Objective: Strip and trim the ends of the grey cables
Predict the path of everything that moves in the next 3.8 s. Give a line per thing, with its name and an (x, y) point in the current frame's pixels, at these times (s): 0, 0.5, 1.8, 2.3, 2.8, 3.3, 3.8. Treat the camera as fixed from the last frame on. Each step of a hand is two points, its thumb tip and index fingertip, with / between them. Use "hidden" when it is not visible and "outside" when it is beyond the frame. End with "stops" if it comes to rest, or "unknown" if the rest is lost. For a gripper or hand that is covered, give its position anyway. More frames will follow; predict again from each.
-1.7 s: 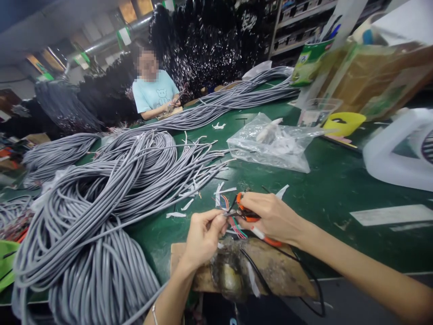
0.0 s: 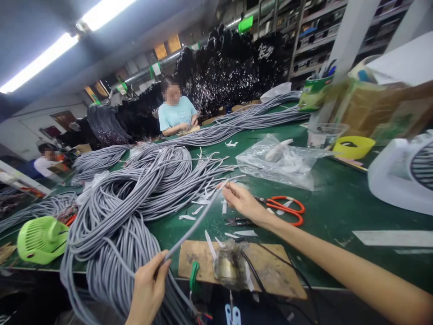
grey cable with white wrapping: (203, 215) (224, 205) (222, 207) (223, 204) (225, 205) (223, 206) (215, 200)
left hand: (168, 260)/(170, 256) (223, 211)/(229, 204) (218, 203)/(226, 204) (219, 204)/(227, 207) (224, 209)/(230, 208) (221, 209)/(225, 205) (213, 202)/(217, 201)
right hand: (222, 188)/(215, 193) (233, 187)/(230, 195) (228, 204)/(229, 220) (228, 206)/(232, 223) (228, 205)/(234, 221) (227, 205)/(229, 219) (227, 201)/(226, 210)

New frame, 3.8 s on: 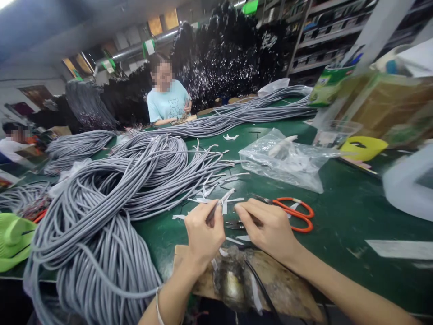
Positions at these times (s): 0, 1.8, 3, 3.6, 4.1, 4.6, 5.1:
grey cable with white wrapping: (221, 203) (225, 204) (217, 201) (229, 207) (230, 208) (229, 208) (224, 207)
left hand: (218, 206)/(222, 204) (224, 206)/(232, 216) (216, 202)/(224, 211) (231, 203)/(230, 215) (232, 209)/(232, 220) (228, 209)/(233, 219) (227, 209)/(230, 215)
right hand: (238, 206)/(234, 215) (230, 231)/(230, 244) (231, 246)/(235, 261) (236, 206)/(237, 221) (234, 209)/(239, 228) (236, 210)/(237, 225) (231, 208)/(233, 222)

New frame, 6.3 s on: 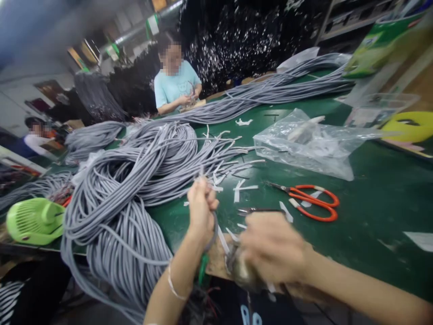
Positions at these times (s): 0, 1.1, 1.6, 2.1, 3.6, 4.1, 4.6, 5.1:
grey cable with white wrapping: (202, 179) (239, 191) (238, 190) (242, 192) (232, 197) (241, 189) (240, 192) (240, 192)
thin black stick: hidden (268, 187) hidden hidden hidden (288, 183) hidden hidden
left hand: (215, 177)/(211, 191) (241, 192)/(239, 201) (241, 190)/(237, 208) (245, 192)/(242, 210) (227, 180)/(230, 195) (238, 192)/(245, 197) (240, 198)/(244, 191) (237, 198)/(243, 192)

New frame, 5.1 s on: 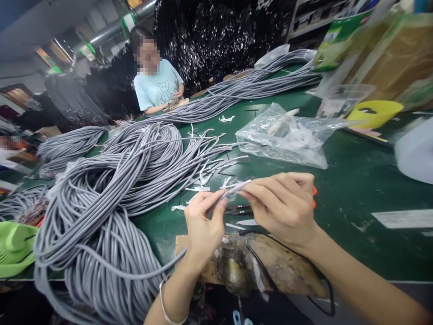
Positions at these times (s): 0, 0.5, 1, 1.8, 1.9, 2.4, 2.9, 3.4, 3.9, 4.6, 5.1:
grey cable with white wrapping: (225, 193) (225, 198) (224, 201) (216, 188) (220, 189) (223, 192) (231, 192) (240, 198) (238, 199) (227, 200) (228, 194)
thin black stick: hidden hidden hidden hidden hidden (254, 191) (258, 190) (292, 175) (286, 185) (288, 190) (277, 202)
left hand: (223, 199)/(228, 191) (227, 200)/(234, 200) (227, 200)/(236, 211) (216, 185)/(213, 206) (217, 185)/(215, 207) (231, 195)/(228, 203) (234, 191)/(233, 221) (240, 199)/(256, 208) (243, 204)/(244, 200) (227, 188)/(222, 189) (233, 196)/(211, 192)
right hand: (244, 186)/(245, 194) (239, 187)/(243, 195) (233, 188)/(237, 197) (224, 198)/(229, 179) (215, 205)/(218, 192) (224, 194)/(227, 197) (227, 192)/(228, 199) (256, 164)/(249, 172) (244, 184)/(240, 187) (244, 182)/(242, 184) (235, 193)/(248, 176)

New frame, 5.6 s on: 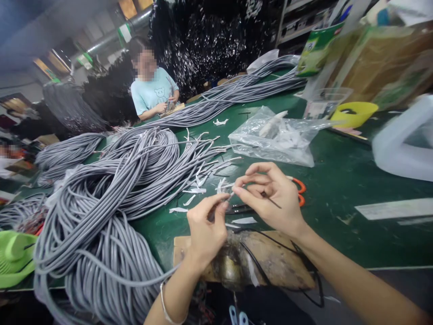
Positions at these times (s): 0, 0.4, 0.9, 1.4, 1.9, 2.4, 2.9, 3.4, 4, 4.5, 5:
grey cable with white wrapping: (226, 199) (218, 194) (222, 196) (217, 193) (214, 196) (206, 196) (227, 207) (218, 196) (207, 194) (227, 206) (233, 208)
thin black stick: (271, 200) (261, 201) (250, 202) (241, 203) (252, 213) (264, 211) (253, 213) (243, 214) (232, 214) hidden hidden
left hand: (224, 203)/(231, 197) (221, 195)/(223, 192) (220, 204)/(221, 197) (217, 195)/(220, 190) (211, 196)/(204, 197) (205, 196)/(201, 199) (224, 207)/(228, 202) (217, 196)/(213, 196) (203, 191)/(208, 194) (225, 206)/(237, 214) (229, 213)/(238, 211)
right hand: (234, 187)/(246, 177) (246, 172)/(252, 176) (224, 191)/(229, 206) (226, 187)/(226, 196) (220, 196)/(220, 204) (227, 194)/(225, 195) (237, 186)/(239, 194) (223, 197)/(217, 201) (223, 201)/(222, 214) (227, 193)/(229, 202) (225, 193)/(241, 211)

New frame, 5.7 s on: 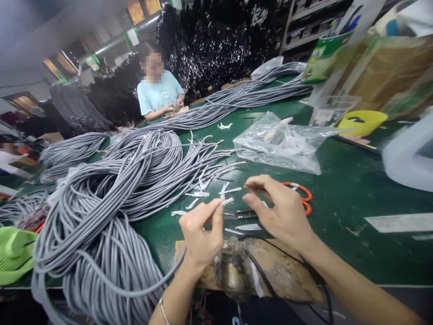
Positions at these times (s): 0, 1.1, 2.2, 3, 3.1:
grey cable with white wrapping: (224, 203) (224, 202) (239, 217) (224, 205) (224, 205)
thin black stick: hidden hidden (243, 196) (251, 224) (253, 232)
left hand: (218, 207)/(224, 200) (218, 207)/(223, 202) (229, 214)/(237, 214) (220, 208)/(227, 207) (219, 206)/(226, 203)
right hand: (240, 193)/(244, 192) (241, 195)/(242, 202) (232, 204)/(246, 217) (234, 209)/(232, 216) (235, 211)/(233, 219)

